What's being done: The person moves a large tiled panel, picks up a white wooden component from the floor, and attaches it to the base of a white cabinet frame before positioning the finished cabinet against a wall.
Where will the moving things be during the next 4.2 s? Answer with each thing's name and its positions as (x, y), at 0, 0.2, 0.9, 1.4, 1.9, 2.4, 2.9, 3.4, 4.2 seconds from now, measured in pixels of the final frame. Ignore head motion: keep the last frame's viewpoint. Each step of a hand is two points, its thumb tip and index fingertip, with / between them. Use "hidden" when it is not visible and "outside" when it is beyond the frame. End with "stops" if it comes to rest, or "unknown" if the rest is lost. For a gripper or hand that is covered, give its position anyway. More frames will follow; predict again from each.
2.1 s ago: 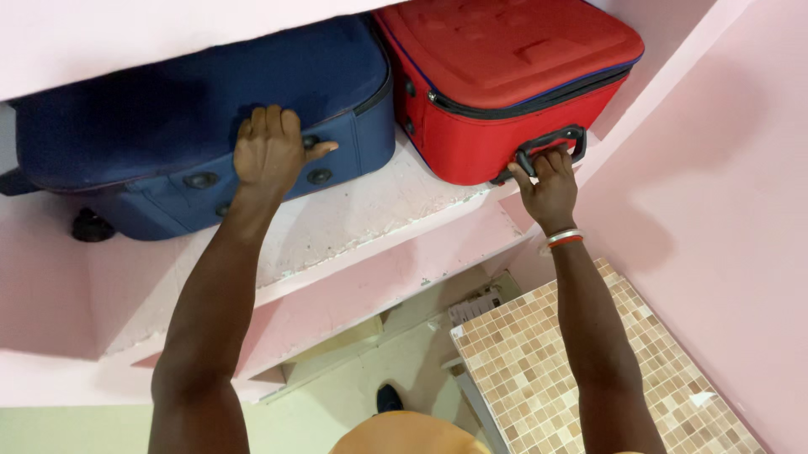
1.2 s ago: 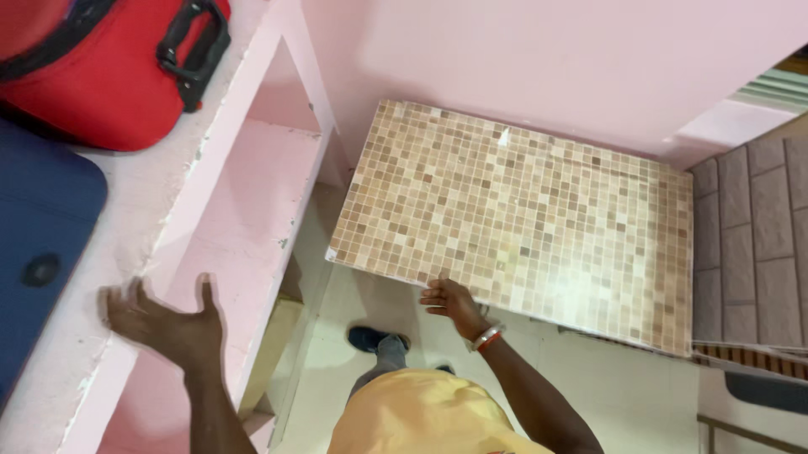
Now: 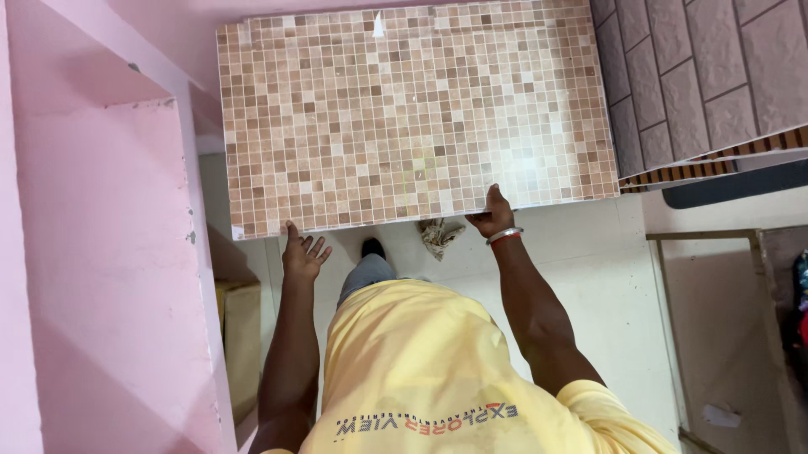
cabinet with mosaic-tiled top panel: (414, 116) (412, 126) (402, 124) (414, 134) (409, 139) (389, 143) (377, 157) (357, 127) (388, 138)
left hand: (291, 221)/(300, 236) (288, 223)/(294, 222) (309, 228)/(322, 236) (292, 224)/(295, 234) (253, 227)/(251, 236) (253, 234)/(247, 240) (257, 245)/(252, 258) (260, 253)/(260, 262) (278, 231)/(280, 248)
right hand: (496, 184)/(482, 186) (496, 184)/(484, 182) (457, 205)/(446, 217) (316, 227)/(315, 242) (309, 232)/(307, 236) (308, 230)/(302, 235) (312, 239)/(309, 246) (316, 234)/(314, 239) (302, 276)/(295, 283)

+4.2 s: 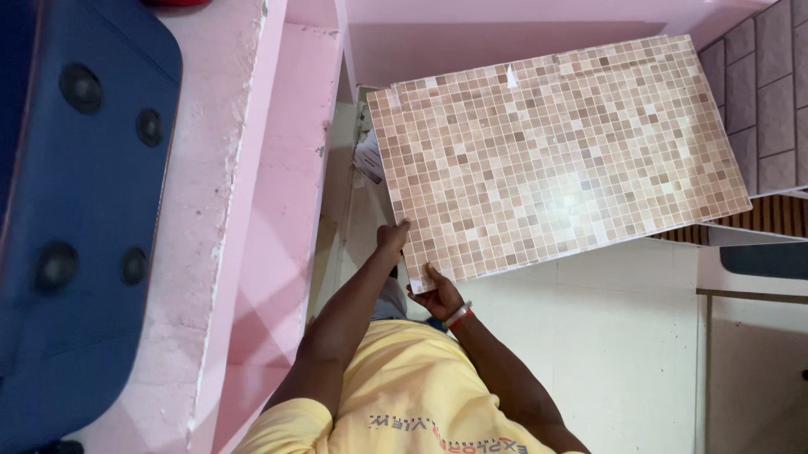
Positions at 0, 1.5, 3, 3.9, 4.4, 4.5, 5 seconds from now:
cabinet with mosaic-tiled top panel: (549, 158) (524, 139) (514, 130) (507, 135) (508, 137) (505, 140) (494, 154)
left hand: (411, 218)/(406, 235) (389, 134)/(387, 148) (355, 117)/(352, 131) (344, 123)/(342, 145) (360, 149)/(358, 162) (376, 164)/(368, 173) (385, 183)/(379, 185)
right hand: (430, 264)/(418, 269) (417, 235)/(411, 236) (436, 248)/(425, 246) (440, 254)/(435, 254) (449, 272)/(435, 272) (429, 266)/(404, 273) (435, 265)/(426, 257)

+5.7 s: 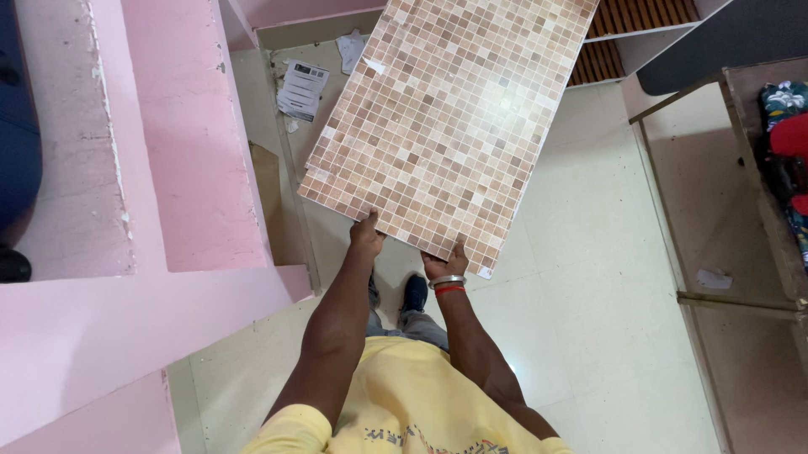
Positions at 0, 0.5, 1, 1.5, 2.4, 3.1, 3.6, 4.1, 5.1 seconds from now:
cabinet with mosaic-tiled top panel: (452, 107) (452, 101) (450, 108) (463, 124) (494, 171) (514, 195) (524, 225) (542, 251) (568, 334)
left hand: (374, 205)/(369, 206) (348, 200)/(354, 202) (353, 214)/(360, 221) (376, 239)/(382, 244) (445, 307)/(447, 304) (478, 329)/(474, 322) (501, 355)/(498, 348) (534, 383)/(530, 376) outside/(610, 444)
right hand: (463, 241)/(450, 231) (470, 243)/(458, 234) (520, 252)/(496, 242) (545, 263)/(521, 258) (620, 277)/(583, 279) (648, 276)/(616, 277) (663, 282)/(628, 281) (675, 294)/(650, 290) (732, 330)/(708, 325)

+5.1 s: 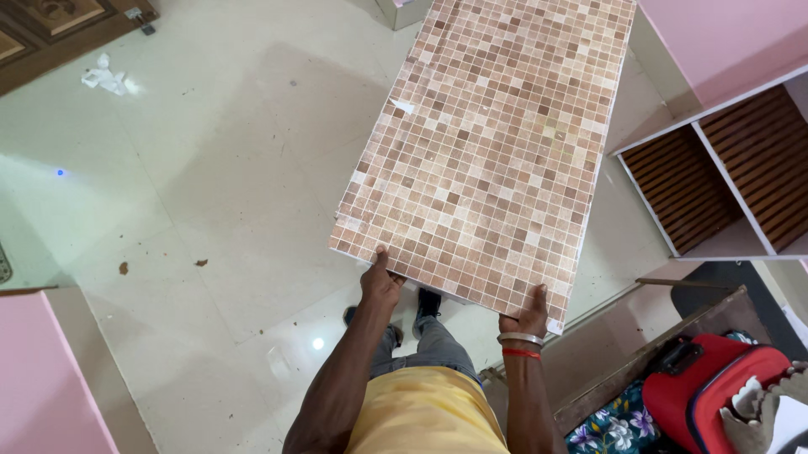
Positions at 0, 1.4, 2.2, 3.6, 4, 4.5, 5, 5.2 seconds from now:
cabinet with mosaic-tiled top panel: (490, 141) (430, 221) (434, 218) (440, 212) (442, 222) (410, 202) (384, 230) (391, 236)
left hand: (380, 249)/(389, 252) (331, 364)/(345, 353) (309, 334)/(320, 334) (303, 329)/(310, 336) (312, 349)/(321, 350) (372, 381)/(396, 385) (353, 395)/(370, 391) (350, 400)/(361, 392)
right hand: (544, 285)/(533, 283) (514, 371)/(504, 357) (485, 376)/(472, 361) (492, 393)/(465, 389) (494, 312)/(507, 306) (395, 404)/(398, 396) (394, 388)/(413, 395) (397, 367)/(407, 381)

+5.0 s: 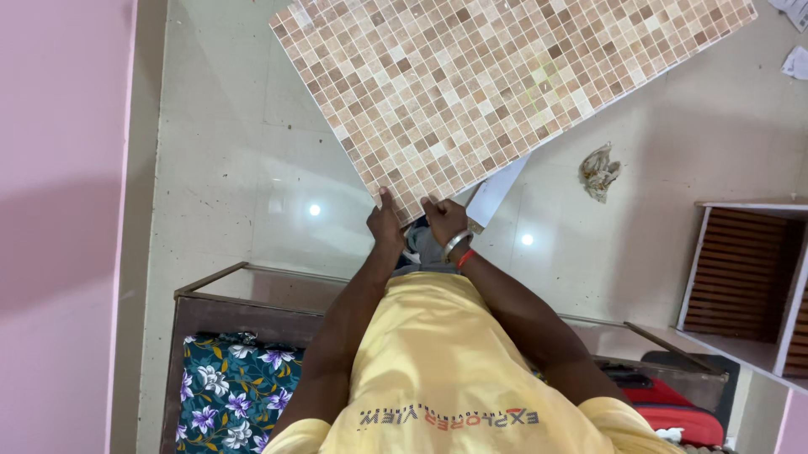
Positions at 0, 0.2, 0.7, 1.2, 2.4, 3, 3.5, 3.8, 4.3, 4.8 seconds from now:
cabinet with mosaic-tiled top panel: (505, 44) (507, 56) (495, 42) (514, 14) (519, 25) (497, 39) (523, 38) (529, 31) (545, 58) (575, 83)
left hand: (383, 189)/(395, 200) (381, 187)/(387, 197) (364, 176)/(367, 188) (373, 171)/(374, 174) (336, 106)/(342, 136) (324, 118)/(325, 138) (340, 146)/(349, 170) (348, 143)/(357, 168) (360, 90)/(353, 121) (399, 57)/(387, 80)
right hand: (422, 201)/(432, 220) (434, 186)/(433, 208) (519, 119)/(507, 120) (551, 90)/(534, 97) (535, 96)/(519, 99) (557, 109)/(546, 114) (551, 126)/(534, 135) (559, 122)/(545, 133) (554, 156)/(531, 162) (454, 218)/(442, 221)

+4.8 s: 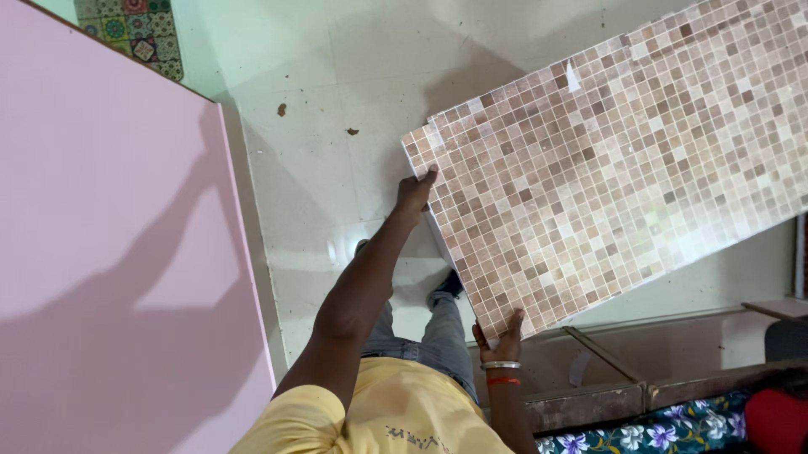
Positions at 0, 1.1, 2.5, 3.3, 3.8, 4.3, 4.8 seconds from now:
cabinet with mosaic-tiled top panel: (631, 161) (594, 188) (399, 206) (374, 210) (262, 236) (199, 277) (238, 260)
left hand: (436, 168)/(428, 188) (409, 159)/(405, 159) (244, 318)/(265, 307) (232, 315)/(258, 304) (190, 383)/(213, 367) outside/(223, 423) (177, 427)/(210, 406)
right hand: (525, 314)/(511, 308) (496, 326)/(486, 324) (445, 371)/(447, 361) (426, 365)/(439, 363) (378, 367)/(400, 352) (356, 367)/(376, 355) (368, 372)/(389, 364)

